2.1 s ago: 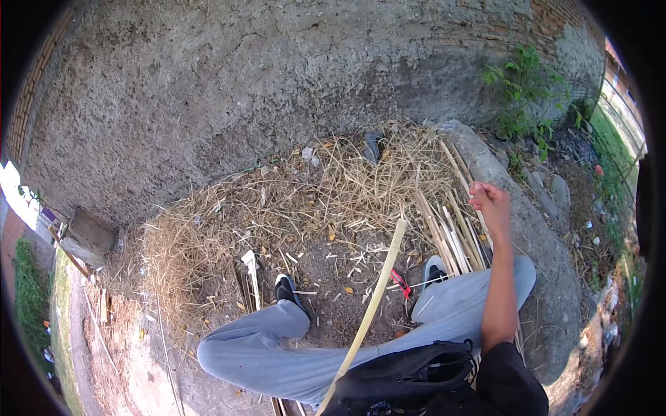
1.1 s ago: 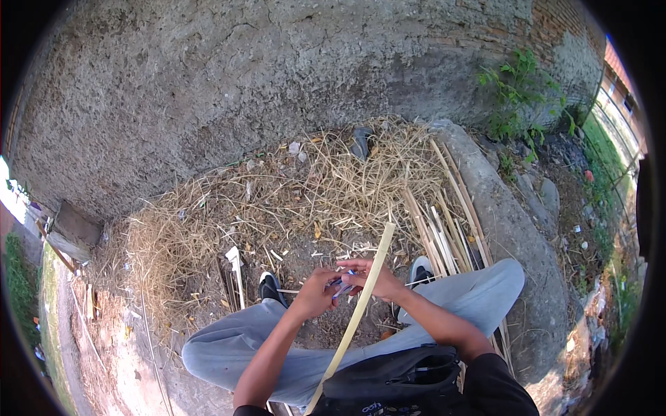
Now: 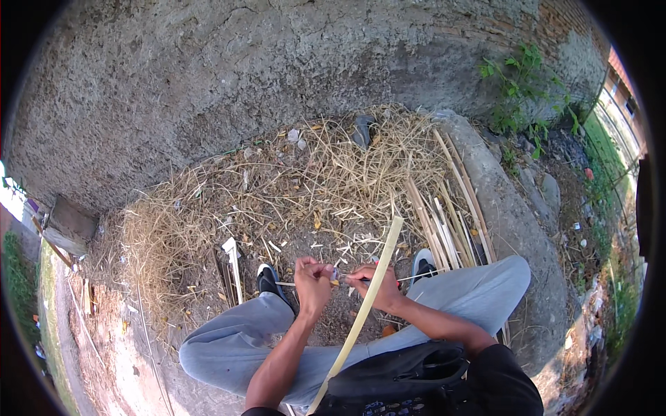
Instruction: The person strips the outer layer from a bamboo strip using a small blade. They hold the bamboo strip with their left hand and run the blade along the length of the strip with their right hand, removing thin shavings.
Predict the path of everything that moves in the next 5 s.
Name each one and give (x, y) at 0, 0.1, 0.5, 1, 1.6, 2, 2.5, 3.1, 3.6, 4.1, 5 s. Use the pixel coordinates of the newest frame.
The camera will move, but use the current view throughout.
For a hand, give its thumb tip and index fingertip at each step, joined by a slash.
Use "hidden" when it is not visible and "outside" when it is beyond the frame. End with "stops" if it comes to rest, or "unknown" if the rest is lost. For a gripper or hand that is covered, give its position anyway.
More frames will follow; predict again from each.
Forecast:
blue and white bandage wrapper: (342, 279) (352, 282) (353, 269) (347, 272) (350, 266) (348, 265) (337, 279) hidden hidden hidden hidden
left hand: (323, 265)/(322, 267) (295, 252)/(298, 257) (337, 265)/(336, 260) (343, 271)/(343, 267) (333, 267)/(333, 267) (329, 263)/(329, 263) (304, 254)/(305, 252) (348, 277)/(353, 260) (343, 277)/(355, 258) (347, 276)/(354, 261) (308, 254)/(305, 246)
right hand: (349, 282)/(351, 276) (355, 282)/(356, 276) (357, 271)/(357, 263) (354, 275)/(353, 268) (359, 268)/(356, 259) (355, 275)/(355, 267) (360, 275)/(360, 264) (361, 257)/(354, 260) (364, 256)/(359, 253) (359, 266)/(355, 255) (361, 267)/(360, 258)

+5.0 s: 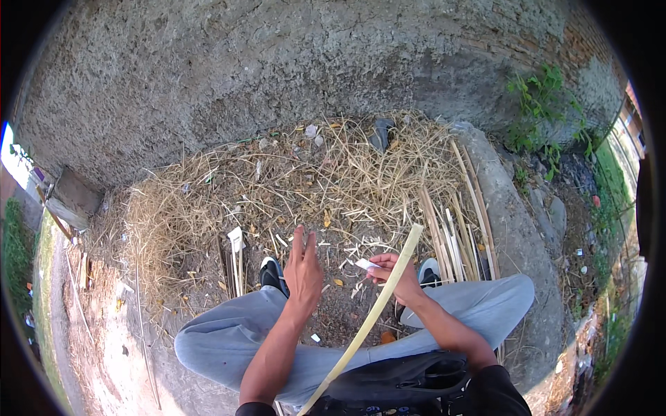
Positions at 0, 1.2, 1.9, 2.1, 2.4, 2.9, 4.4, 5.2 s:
adhesive bandage: (367, 265) (354, 267) (343, 260) (352, 265) (356, 262) (366, 261) (369, 268) (367, 269)
left hand: (319, 252)/(315, 243) (355, 271)/(357, 266) (342, 263)/(346, 257) (352, 269)/(354, 260) (356, 268)/(356, 260) (355, 299)/(361, 290) stops

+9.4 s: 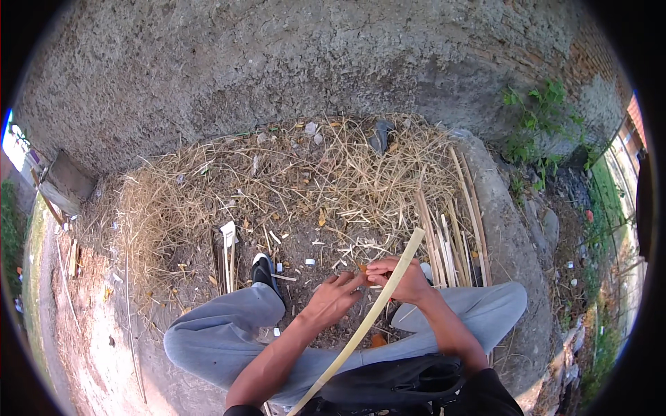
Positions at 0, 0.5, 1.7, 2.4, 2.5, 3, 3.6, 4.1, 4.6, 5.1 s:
adhesive bandage: (364, 270) (366, 277) hidden (367, 278) (367, 279) (364, 280) (351, 269) (351, 264) (353, 262) (361, 262)
left hand: (352, 302)/(352, 296) (350, 306)/(357, 301) (368, 313)/(374, 309) (368, 292)/(365, 264) (366, 280)/(362, 264) (361, 274)/(358, 265) (338, 264)/(342, 253) (338, 262)/(340, 253) (352, 266)/(342, 249) (352, 283)/(345, 246)
right hand: (372, 277)/(369, 268) (371, 282)/(371, 269) (370, 281)/(372, 274) (362, 283)/(370, 269) (361, 282)/(372, 271) (358, 283)/(367, 273) (356, 281)/(369, 261) (359, 276)/(373, 269) (360, 273)/(372, 268) (368, 267)/(378, 266)

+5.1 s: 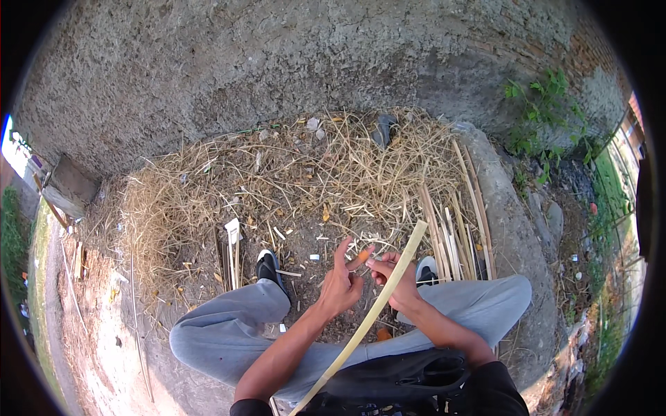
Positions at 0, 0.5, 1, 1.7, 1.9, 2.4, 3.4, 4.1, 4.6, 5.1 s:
adhesive bandage: (364, 256) (366, 258) (369, 257) (346, 262) (344, 261) (341, 263) (335, 274) (358, 265) (368, 272) (368, 274)
left hand: (356, 278)/(348, 240) (351, 277)/(356, 244) (353, 275)/(361, 245) (337, 253)/(341, 245) (330, 252)/(339, 247) (331, 254)/(342, 248) (328, 262)/(331, 245) (347, 262)/(350, 245) (347, 259)/(361, 253) (364, 277)/(359, 256)
right hand: (371, 261)/(382, 260) (373, 261)/(380, 259) (383, 256)/(373, 256) (403, 243)/(394, 241) (401, 244)/(392, 242) (398, 246)/(390, 245) (394, 250)/(388, 252) (389, 250)/(381, 258) (370, 276)/(367, 266) (370, 273)/(366, 271)

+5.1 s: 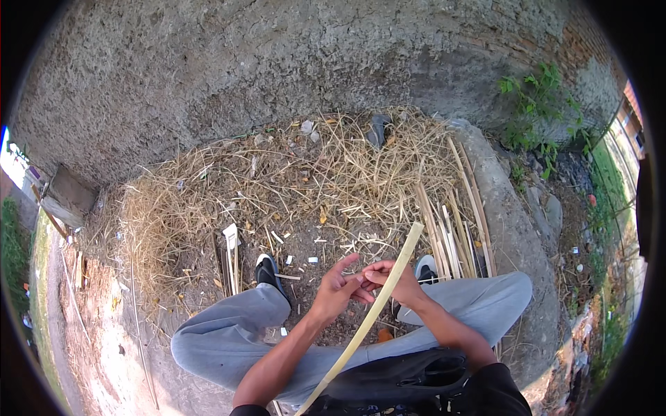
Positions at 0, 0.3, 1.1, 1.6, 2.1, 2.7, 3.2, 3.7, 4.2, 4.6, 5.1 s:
long bamboo strip: (370, 318) (370, 318) (370, 318) (370, 318) (370, 318) (370, 318) (370, 318) (370, 318) (361, 305) (342, 293) (341, 293)
red utility knife: (384, 274) (384, 274) (384, 274) (384, 274) (384, 274) (384, 274) (384, 274) (384, 274) (391, 266) (401, 239) (427, 241)
adhesive bandage: (366, 276) (366, 276) (372, 279) (372, 279) (368, 274) (363, 276) (340, 269) (332, 274) hidden hidden hidden
left hand: (362, 279)/(356, 257) (363, 282)/(354, 254) (357, 292)/(361, 258) (359, 292)/(366, 260) (366, 283)/(350, 249) (354, 273)/(349, 255) (339, 268)/(333, 252) (330, 283)/(330, 270) (358, 322)/(361, 325) (339, 290)/(348, 303) (335, 274)/(350, 283)
right hand: (368, 274)/(363, 273) (370, 270)/(365, 270) (373, 285)/(367, 274) (370, 287)/(364, 278) (375, 275)/(370, 269) (369, 279)/(365, 268) (393, 246)/(394, 247) (387, 279)/(393, 272) (389, 284)/(394, 277) (392, 256)/(396, 256) (362, 247)/(360, 254)

